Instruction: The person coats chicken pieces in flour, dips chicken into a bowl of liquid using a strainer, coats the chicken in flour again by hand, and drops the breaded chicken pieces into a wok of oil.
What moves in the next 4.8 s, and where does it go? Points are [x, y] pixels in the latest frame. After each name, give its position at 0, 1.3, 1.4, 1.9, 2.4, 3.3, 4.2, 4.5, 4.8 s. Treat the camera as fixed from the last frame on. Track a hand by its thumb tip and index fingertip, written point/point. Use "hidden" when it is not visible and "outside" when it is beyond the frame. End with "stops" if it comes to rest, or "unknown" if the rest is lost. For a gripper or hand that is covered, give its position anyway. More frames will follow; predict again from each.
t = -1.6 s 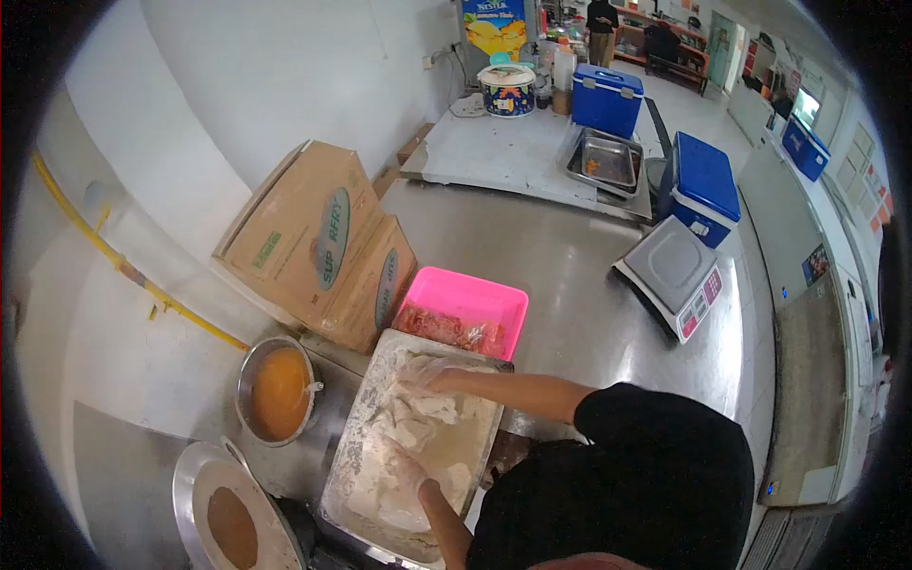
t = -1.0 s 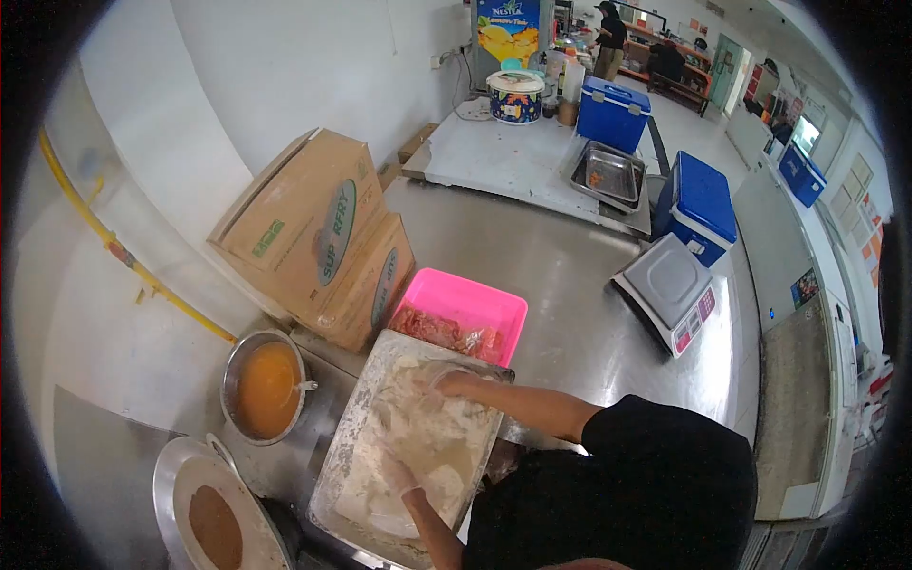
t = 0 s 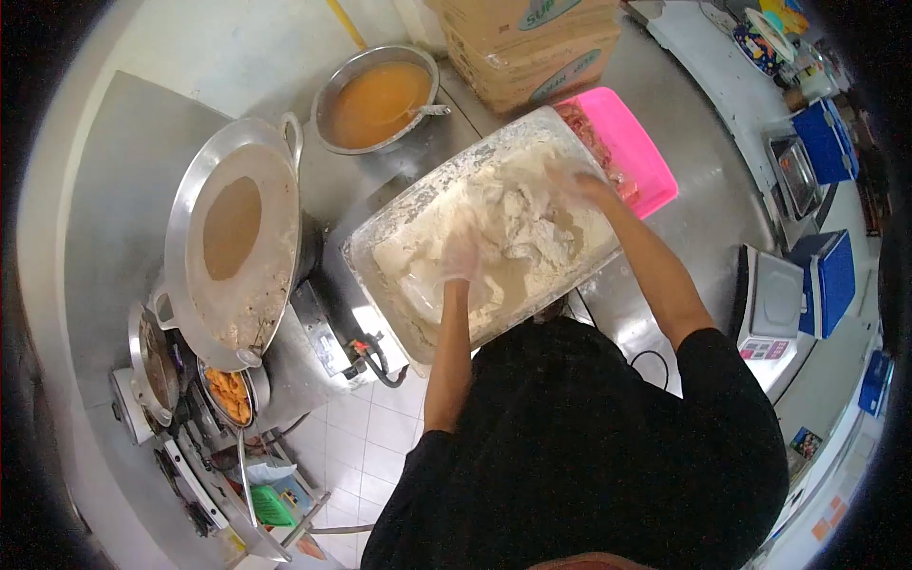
left hand: [484, 220]/[480, 212] [501, 213]/[494, 201] [491, 219]/[483, 203] [441, 210]/[490, 199] [459, 208]/[497, 203] [471, 222]/[503, 219] [512, 227]/[504, 208] [513, 227]/[495, 198] [480, 216]/[459, 194]
right hand: [543, 171]/[537, 168] [537, 196]/[533, 201] [549, 192]/[543, 200] [566, 162]/[557, 167] [522, 177]/[516, 176] [522, 194]/[525, 191] [506, 225]/[499, 208] [496, 224]/[488, 209] [509, 254]/[502, 242]

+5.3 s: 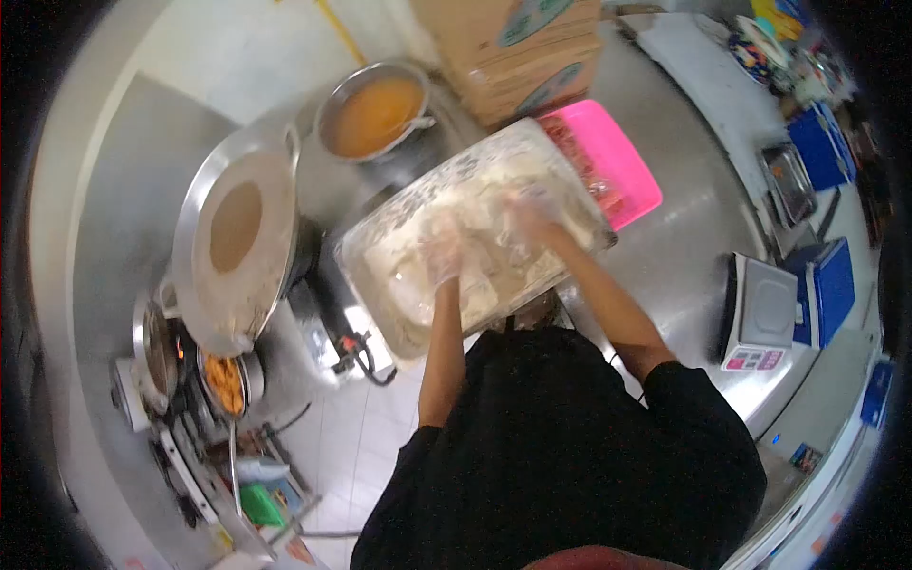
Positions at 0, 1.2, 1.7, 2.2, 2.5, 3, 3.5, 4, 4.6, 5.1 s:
left hand: [453, 232]/[433, 215] [472, 206]/[496, 203] [471, 216]/[448, 213] [455, 207]/[440, 195] [483, 231]/[454, 226] [465, 254]/[461, 232] [459, 236]/[457, 231] [472, 240]/[436, 242] [471, 246]/[455, 242] [467, 250]/[475, 246]
right hand: [506, 225]/[501, 209] [533, 199]/[525, 201] [479, 197]/[483, 191] [478, 191]/[484, 185] [499, 194]/[502, 185] [508, 187]/[504, 182] [511, 200]/[499, 198] [506, 221]/[511, 208] [512, 216]/[509, 212] [523, 216]/[509, 221]

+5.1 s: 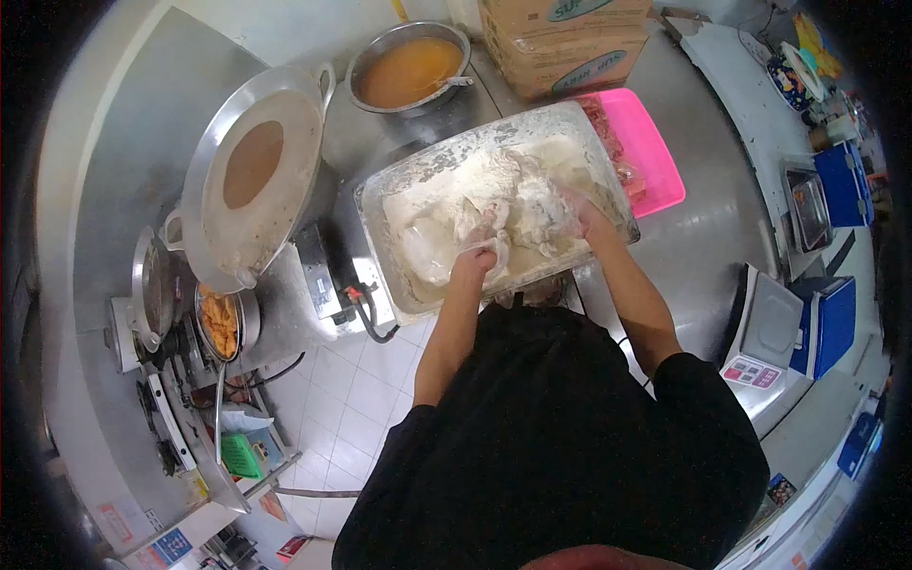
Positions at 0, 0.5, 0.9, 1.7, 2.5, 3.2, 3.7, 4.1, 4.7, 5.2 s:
flour-coated chicken piece: hidden hidden hidden hidden hidden hidden [525, 188] [558, 171] [559, 188] [512, 197]
left hand: [490, 211]/[498, 208] [497, 232]/[492, 218] [494, 220]/[491, 215] [490, 218]/[490, 205] [477, 208]/[489, 204] [468, 200]/[490, 200] [473, 183]/[511, 172] [490, 198]/[464, 184] [491, 222]/[485, 217] [469, 192]/[492, 185]
right hand: [551, 185]/[536, 189] [548, 183]/[549, 178] [524, 172]/[526, 178] [542, 182]/[539, 182] [534, 185]/[530, 186] [539, 194]/[540, 189] [524, 200]/[538, 180] [557, 170]/[570, 150] [571, 178]/[559, 175] [512, 191]/[506, 184]

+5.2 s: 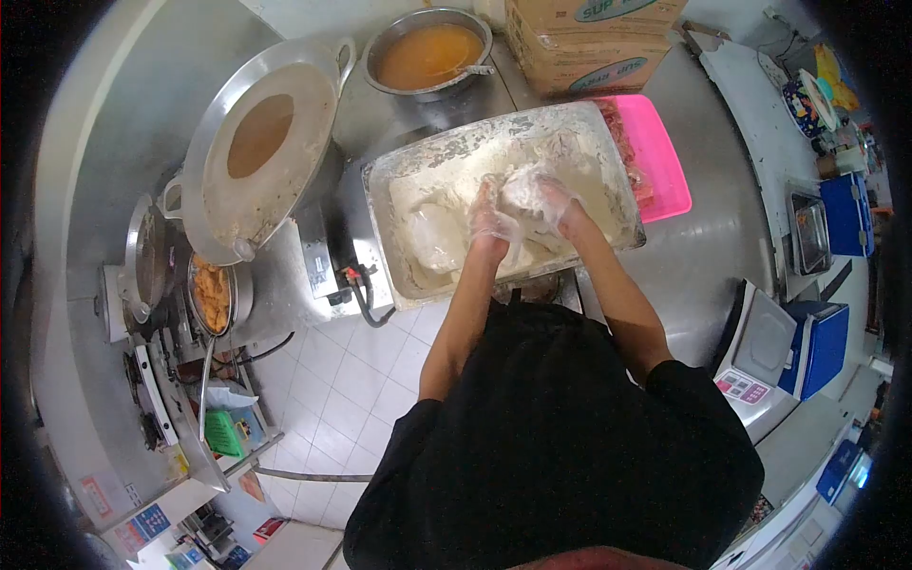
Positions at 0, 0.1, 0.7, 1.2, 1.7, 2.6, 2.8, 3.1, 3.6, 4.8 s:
flour-coated chicken piece: [524, 190] [530, 190] [555, 198] [557, 136] [508, 59] [433, 43] [433, 43] [433, 43] [433, 43] hidden
flour-coated chicken piece: hidden hidden hidden hidden hidden hidden hidden [523, 151] [502, 144] [444, 39]
left hand: [483, 180]/[506, 176] [483, 182]/[514, 179] [511, 208]/[500, 195] [437, 159]/[419, 164] [419, 144]/[392, 155] [478, 171]/[471, 162] [498, 176]/[496, 173] [506, 185]/[502, 186] [500, 169]/[496, 167] [499, 203]/[499, 196]
right hand: [526, 183]/[519, 177] [533, 182]/[524, 179] [576, 185]/[563, 185] [545, 127]/[540, 127] [520, 42]/[511, 42] [514, 103]/[522, 82] [509, 153]/[522, 146] [522, 147]/[523, 143] [520, 148]/[512, 141] [451, 33]/[459, 29]

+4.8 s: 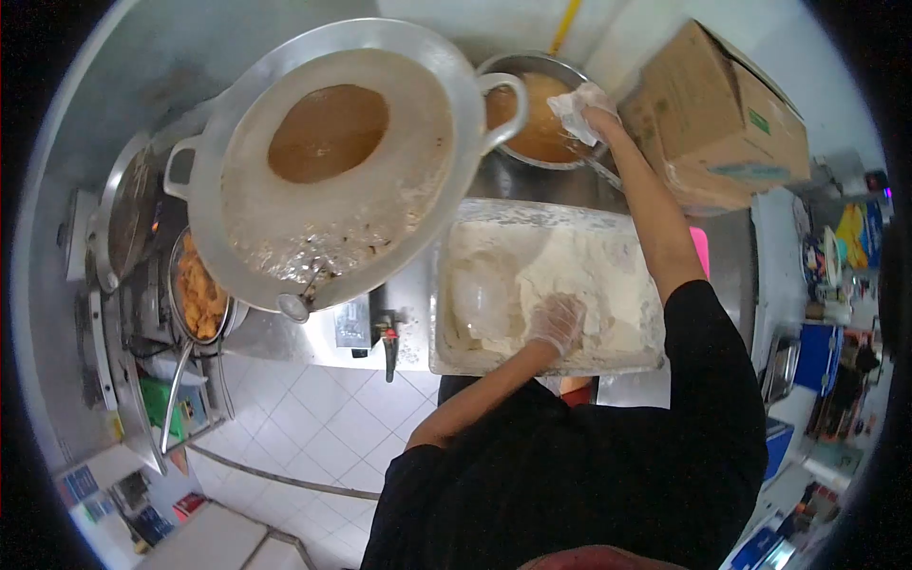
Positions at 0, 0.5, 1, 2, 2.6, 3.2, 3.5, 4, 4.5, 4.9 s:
flour-coated chicken piece: [574, 113] [542, 121] stops
flour-coated chicken piece: hidden hidden hidden [611, 271] [646, 280] [565, 119] stops
left hand: [574, 317]/[573, 307] [577, 323]/[570, 307] [562, 338]/[556, 320] [569, 297]/[563, 281] [578, 311]/[566, 298] [579, 334]/[566, 324] [574, 342]/[564, 331] [596, 342]/[594, 327] [589, 316]/[590, 310] [603, 304]/[615, 289]
right hand: [580, 107]/[585, 103] [665, 200]/[666, 189] [599, 258]/[602, 247] [624, 280]/[625, 267] [656, 282]/[666, 261] [584, 120]/[585, 114] [659, 189]/[675, 171] [623, 309]/[617, 296] [621, 313]/[616, 304] [636, 314]/[622, 306]

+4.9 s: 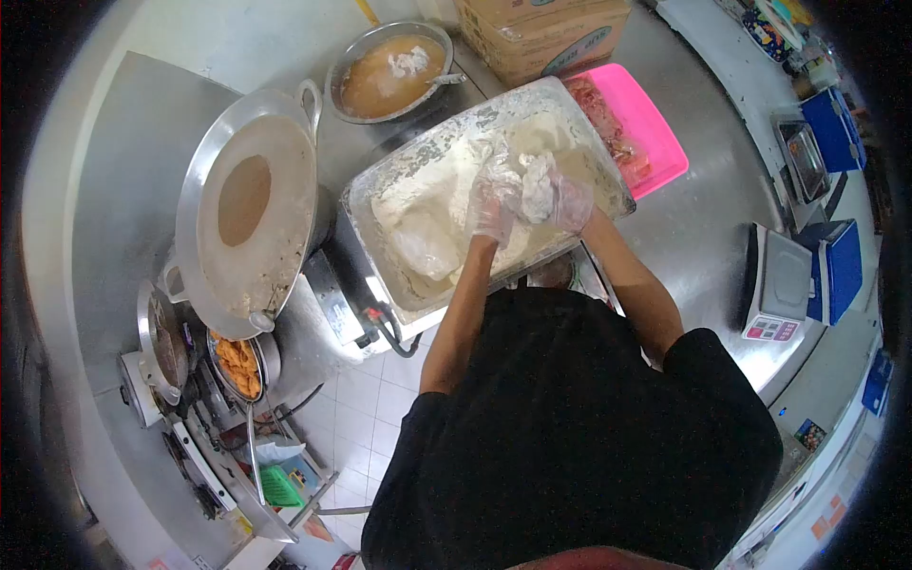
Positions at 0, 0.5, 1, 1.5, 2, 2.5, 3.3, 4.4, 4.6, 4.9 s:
flour-coated chicken piece: [537, 187] [542, 170] [555, 155] [587, 138] [449, 36] [387, 54] [405, 60] stops
left hand: [496, 181]/[504, 162] [519, 170]/[530, 166] [520, 172]/[519, 157] [568, 210]/[565, 201] [577, 214]/[577, 208] [516, 203]/[519, 191] [468, 197]/[472, 196] [478, 186]/[485, 180] [473, 183]/[475, 182] [478, 197]/[468, 193]
right hand: [548, 171]/[532, 173] [551, 170]/[543, 161] [582, 147]/[567, 146] [579, 145]/[591, 138] [441, 28]/[443, 21] [384, 61]/[388, 49] [476, 173]/[476, 155] [528, 171]/[534, 154] [528, 162]/[530, 148] [546, 182]/[553, 167]

